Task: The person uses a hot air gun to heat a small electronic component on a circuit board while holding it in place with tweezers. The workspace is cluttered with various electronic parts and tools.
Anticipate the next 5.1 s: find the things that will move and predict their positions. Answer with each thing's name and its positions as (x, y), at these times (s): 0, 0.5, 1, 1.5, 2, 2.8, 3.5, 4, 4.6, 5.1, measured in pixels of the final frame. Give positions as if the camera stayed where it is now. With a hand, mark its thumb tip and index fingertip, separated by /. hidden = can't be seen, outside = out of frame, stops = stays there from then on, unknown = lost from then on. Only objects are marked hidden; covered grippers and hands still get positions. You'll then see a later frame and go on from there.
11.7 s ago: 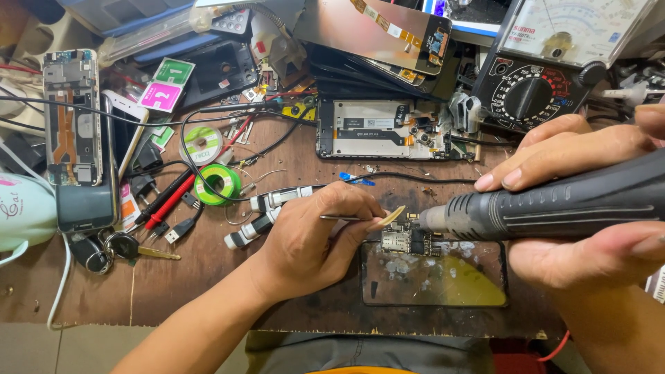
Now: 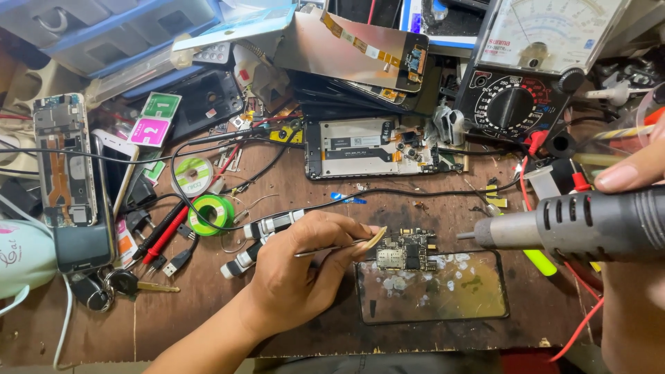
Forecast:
black hot air gun: hidden hidden (568, 231) (560, 231) (534, 239) (522, 233) stops

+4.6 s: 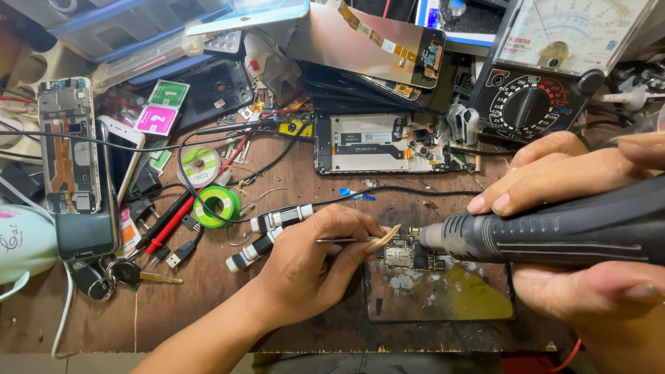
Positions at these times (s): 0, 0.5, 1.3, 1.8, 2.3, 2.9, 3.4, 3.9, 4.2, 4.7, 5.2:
black hot air gun: (549, 231) (548, 231) (548, 230) (549, 230) (558, 233) (565, 232) (563, 234) (555, 233) (548, 232) (546, 232) (542, 231)
right hand: (651, 308)/(545, 173) (652, 304)/(573, 152) (652, 303)/(579, 150) (657, 298)/(544, 189) outside/(559, 203) (599, 239)/(579, 204) (569, 241)/(565, 200) outside/(556, 206) (663, 289)/(532, 206) (660, 282)/(531, 206) (653, 288)/(521, 211)

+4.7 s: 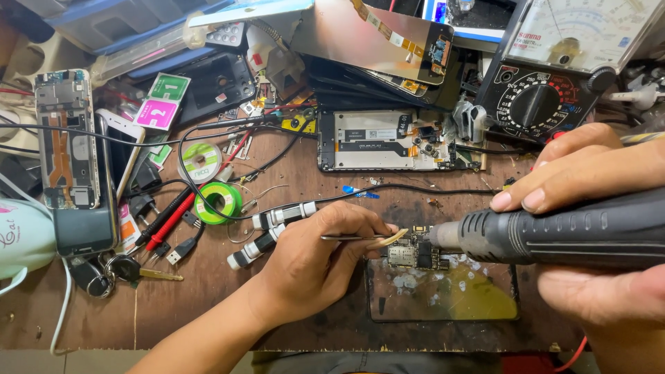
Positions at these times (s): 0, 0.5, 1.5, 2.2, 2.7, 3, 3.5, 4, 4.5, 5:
right hand: outside/(541, 207) outside/(531, 212) outside/(570, 162) outside/(580, 149) outside/(522, 213) outside/(579, 153) (660, 288)/(553, 182) (664, 288)/(525, 208) outside/(612, 134) outside/(621, 135)

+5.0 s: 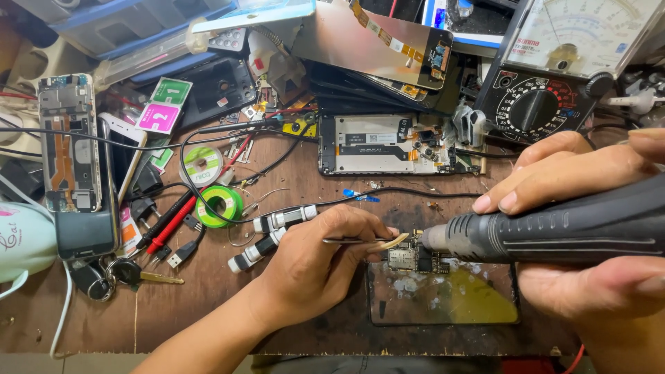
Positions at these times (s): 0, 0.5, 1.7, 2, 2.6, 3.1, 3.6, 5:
black hot air gun: (551, 230) (550, 229) (548, 229) (548, 228) (548, 229) (549, 230) (549, 229) (570, 226)
left hand: (363, 237)/(370, 233) (365, 238)/(371, 232) (359, 238)/(372, 234) (360, 237)/(373, 233) (363, 238)/(374, 233) (364, 240)/(366, 235) (368, 242)/(362, 230) (375, 247)/(363, 232)
right hand: outside/(617, 140) (655, 290)/(576, 163) (657, 290)/(619, 137) (658, 288)/(616, 138) (655, 287)/(603, 141) (656, 290)/(622, 134) (661, 287)/(627, 138) outside/(623, 145)

